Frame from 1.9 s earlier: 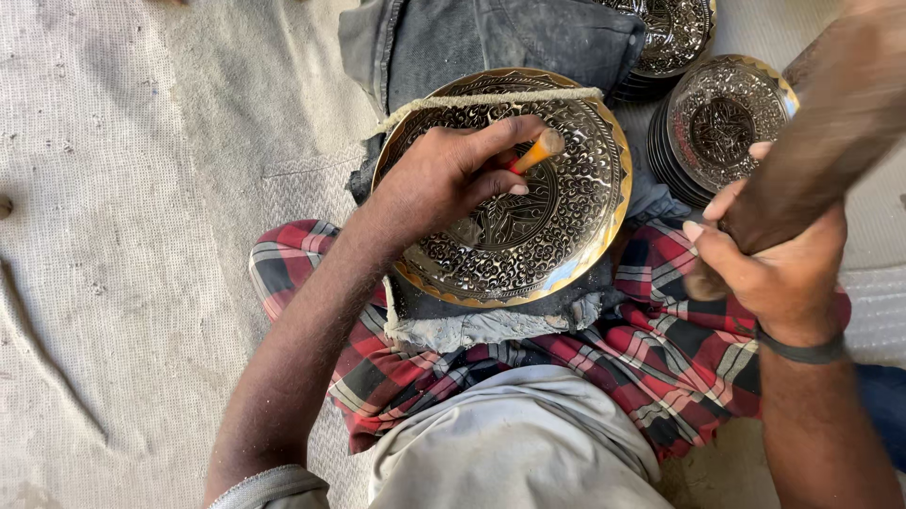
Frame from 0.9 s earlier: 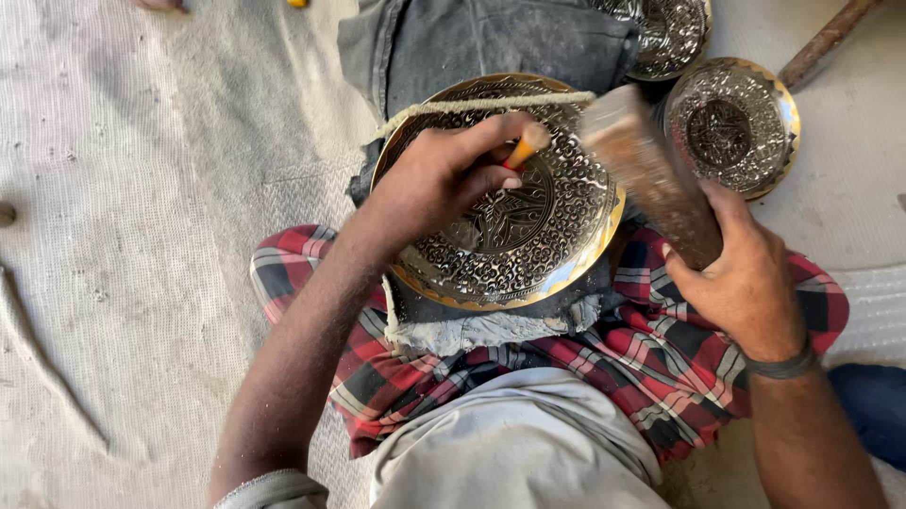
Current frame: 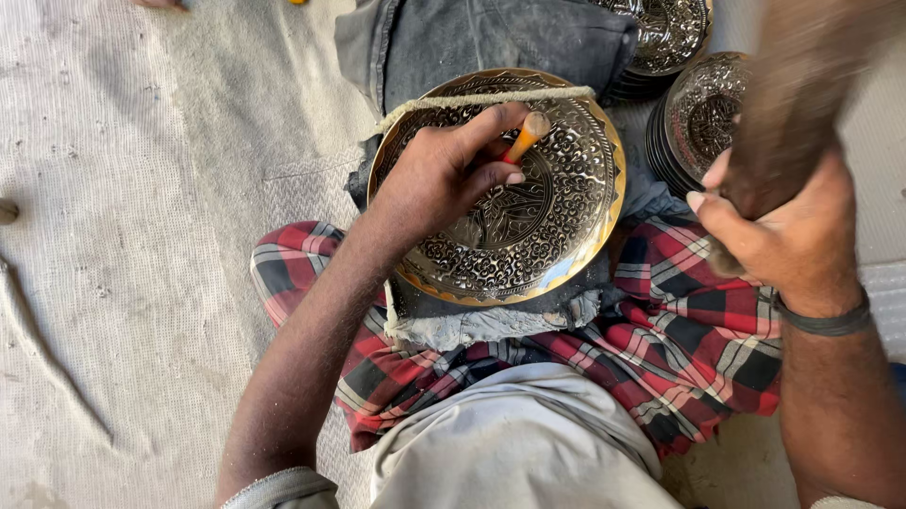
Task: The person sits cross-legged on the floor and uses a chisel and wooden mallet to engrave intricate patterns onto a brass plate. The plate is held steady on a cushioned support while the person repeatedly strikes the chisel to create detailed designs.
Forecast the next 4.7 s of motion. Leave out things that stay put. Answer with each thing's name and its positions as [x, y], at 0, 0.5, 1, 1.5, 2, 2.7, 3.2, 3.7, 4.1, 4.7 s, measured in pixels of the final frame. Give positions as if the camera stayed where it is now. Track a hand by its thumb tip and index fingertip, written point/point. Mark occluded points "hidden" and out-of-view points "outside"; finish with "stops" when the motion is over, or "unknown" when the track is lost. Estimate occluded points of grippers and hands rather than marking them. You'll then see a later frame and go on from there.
orange and red handled chisel: [520, 146] [518, 147] [518, 148] [517, 150] [516, 150] [310, 116] [318, 98] [519, 119] stops
wooden bar mallet: [781, 127] [732, 143] [676, 169] [673, 156] [663, 163] [696, 167] [651, 192] [657, 248] [804, 170] [751, 109]
left hand: [520, 175]/[526, 112] [517, 177]/[526, 111] [520, 180]/[530, 113] [522, 182]/[535, 114] [520, 178]/[532, 111] [341, 130]/[279, 99] [362, 102]/[299, 69] [522, 151]/[530, 79] [527, 147]/[551, 78] [523, 146]/[544, 81]
right hand: [693, 191]/[729, 152] [695, 211]/[715, 155] [691, 211]/[724, 138] [694, 207]/[722, 145] [693, 200]/[718, 152] [631, 222]/[676, 168] [600, 244]/[632, 208] [610, 286]/[640, 265] [690, 193]/[755, 136] [685, 180]/[732, 124]

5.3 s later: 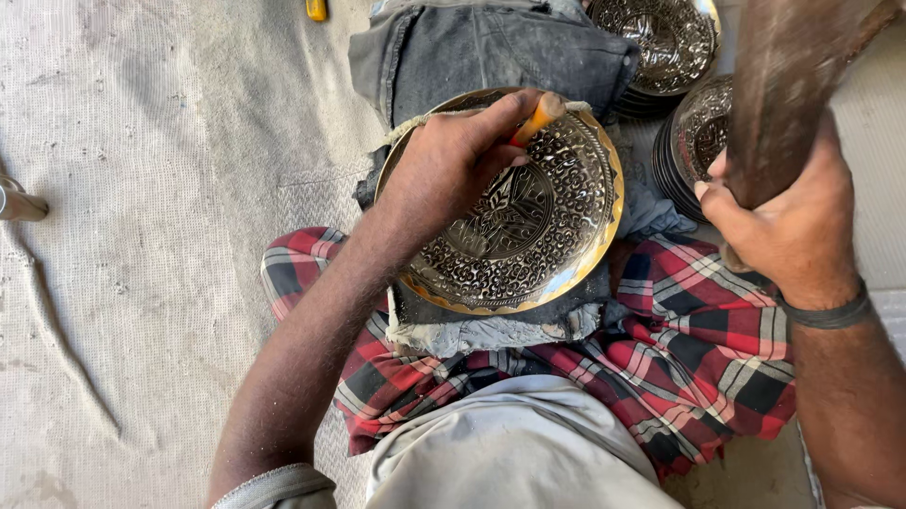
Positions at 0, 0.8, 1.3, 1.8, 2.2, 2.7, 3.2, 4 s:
orange and red handled chisel: [524, 133] [518, 133] [513, 145] [422, 155] [436, 176] hidden hidden hidden
wooden bar mallet: [776, 120] [798, 115] [684, 147] [710, 140] [636, 132] [566, 86] [544, 113] [573, 115]
left hand: [529, 159]/[540, 98] [524, 161]/[527, 98] [519, 172]/[515, 108] [449, 163]/[412, 144] [459, 186]/[422, 161] [459, 190]/[434, 179] [474, 197]/[459, 189] [466, 196]/[429, 186]
right hand: [704, 182]/[743, 129] [718, 171]/[752, 98] [700, 189]/[735, 100] [670, 223]/[713, 125] [677, 139]/[647, 56] [562, 93]/[457, 19] [588, 121]/[509, 35] [647, 125]/[577, 40]

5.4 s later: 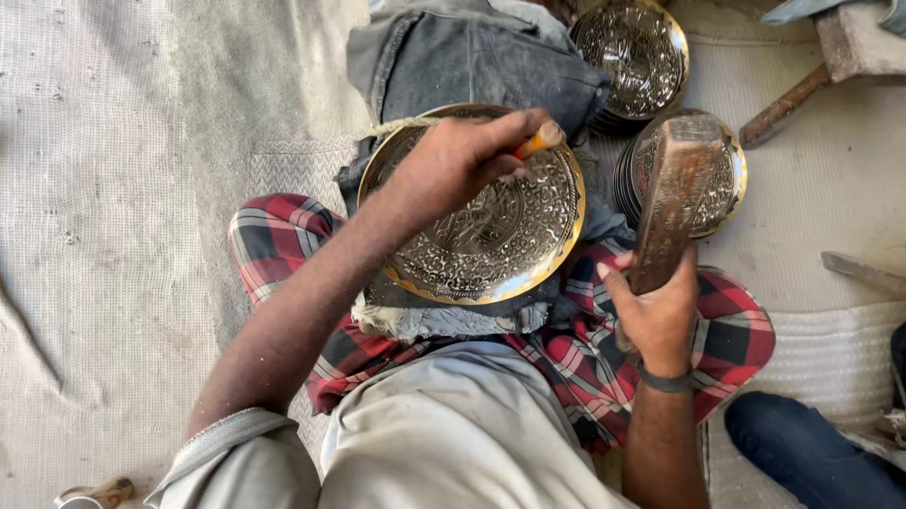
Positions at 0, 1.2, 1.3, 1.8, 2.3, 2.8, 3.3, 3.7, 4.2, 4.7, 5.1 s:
orange and red handled chisel: [528, 147] [531, 157] [534, 159] [532, 165] [530, 174] [523, 179] [522, 180] [519, 180] [478, 155] [329, 80] [437, 155]
wooden bar mallet: [662, 229] [677, 199] [693, 195] [690, 205] [635, 223] [711, 233] [625, 230] [622, 223] [647, 210] [591, 231] [645, 215]
left hand: [531, 171]/[548, 109] [527, 173]/[555, 125] [522, 171]/[550, 134] [520, 183]/[554, 138] [516, 187]/[548, 154] [516, 200]/[547, 156] [512, 203]/[540, 161] [507, 205]/[537, 158] [471, 177]/[484, 145] [352, 85]/[301, 53] [445, 177]/[428, 137]
right hand: [607, 262]/[654, 229] [645, 230]/[682, 193] [645, 241]/[677, 195] [639, 245]/[680, 199] [632, 260]/[669, 221] [620, 266]/[658, 228] [613, 262]/[650, 222] [612, 258]/[647, 220] [591, 250]/[622, 219] [544, 264]/[580, 230] [591, 264]/[631, 217]

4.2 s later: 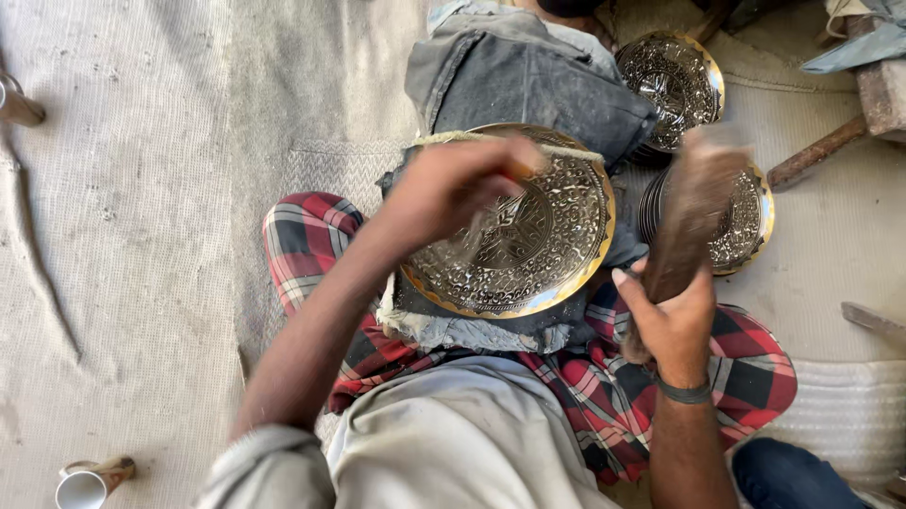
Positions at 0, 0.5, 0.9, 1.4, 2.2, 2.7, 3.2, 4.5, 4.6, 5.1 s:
orange and red handled chisel: [521, 168] [386, 85] [479, 164] [465, 160] [459, 174] [460, 183] hidden [346, 142] [371, 131] [481, 139]
wooden bar mallet: [681, 238] [622, 253] [679, 241] [630, 135] [612, 170] [612, 184] [617, 186] [653, 201] [649, 209] [607, 283]
left hand: [511, 188]/[528, 159] [408, 91]/[363, 58] [485, 187]/[472, 147] [476, 182]/[461, 149] [483, 190]/[465, 159] [485, 193]/[462, 173] [489, 197]/[471, 175] [367, 143]/[334, 128] [382, 124]/[353, 109] [507, 166]/[496, 131]
right hand: [620, 272]/[654, 244] [572, 281]/[611, 251] [620, 286]/[664, 243] [702, 173]/[647, 121] [626, 208]/[615, 129] [679, 176]/[638, 126] [634, 222]/[612, 140] [605, 243]/[641, 207] [599, 252]/[628, 222] [559, 308]/[584, 294]

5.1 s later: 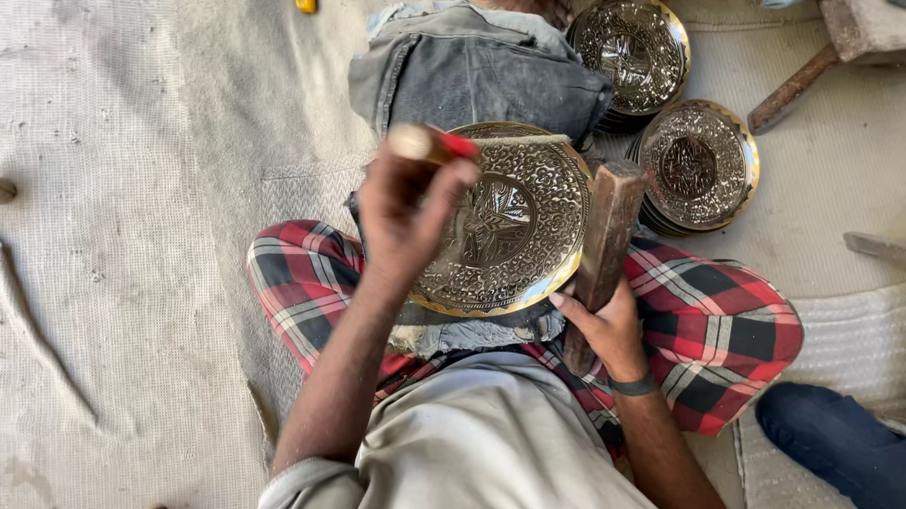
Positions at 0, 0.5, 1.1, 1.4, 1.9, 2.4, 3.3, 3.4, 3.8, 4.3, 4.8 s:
orange and red handled chisel: [439, 146] [501, 178] [505, 175] [506, 176] [503, 182] [503, 184] [503, 185] [506, 181] [451, 169] [451, 187] hidden
wooden bar mallet: [600, 262] [640, 220] [706, 167] [731, 157] [651, 190] [644, 195] [642, 211] [640, 208] [624, 201] [599, 161] [606, 179]
left hand: [471, 167]/[452, 135] [505, 205]/[502, 149] [509, 200]/[504, 146] [510, 201]/[503, 145] [509, 205]/[505, 151] [510, 205]/[507, 152] [508, 208]/[512, 156] [506, 207]/[508, 157] [473, 188]/[435, 157] [471, 190]/[440, 165] [471, 192]/[456, 187]
right hand: [557, 295]/[580, 276] [644, 260]/[673, 207] [665, 210]/[703, 147] [678, 209]/[713, 156] [693, 230]/[691, 173] [678, 237]/[675, 178] [658, 252]/[677, 183] [661, 261]/[680, 193] [642, 248]/[662, 179] [610, 187]/[616, 101] [659, 175]/[608, 122]

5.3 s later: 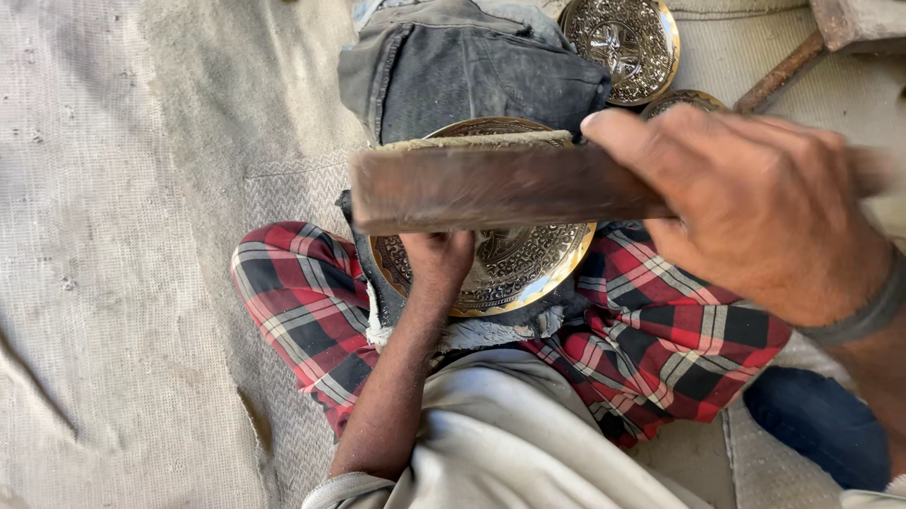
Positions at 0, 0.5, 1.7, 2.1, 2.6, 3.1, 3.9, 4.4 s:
wooden bar mallet: [602, 181] [607, 163] [629, 162] [635, 141] [637, 145] [641, 163] [641, 180] [653, 211]
left hand: [468, 193]/[458, 192] [474, 192]/[458, 192] [473, 195]/[456, 179] [475, 196]/[460, 186] [478, 196]/[462, 175] [483, 196]/[460, 168] [484, 200]/[463, 165] [487, 202]/[471, 171]
right hand: [608, 198]/[560, 112] [663, 202]/[641, 131] [686, 154]/[626, 100] [643, 188]/[641, 108] [663, 182]/[660, 111] [674, 193]/[648, 107] [677, 215]/[662, 133] [678, 247]/[691, 172]

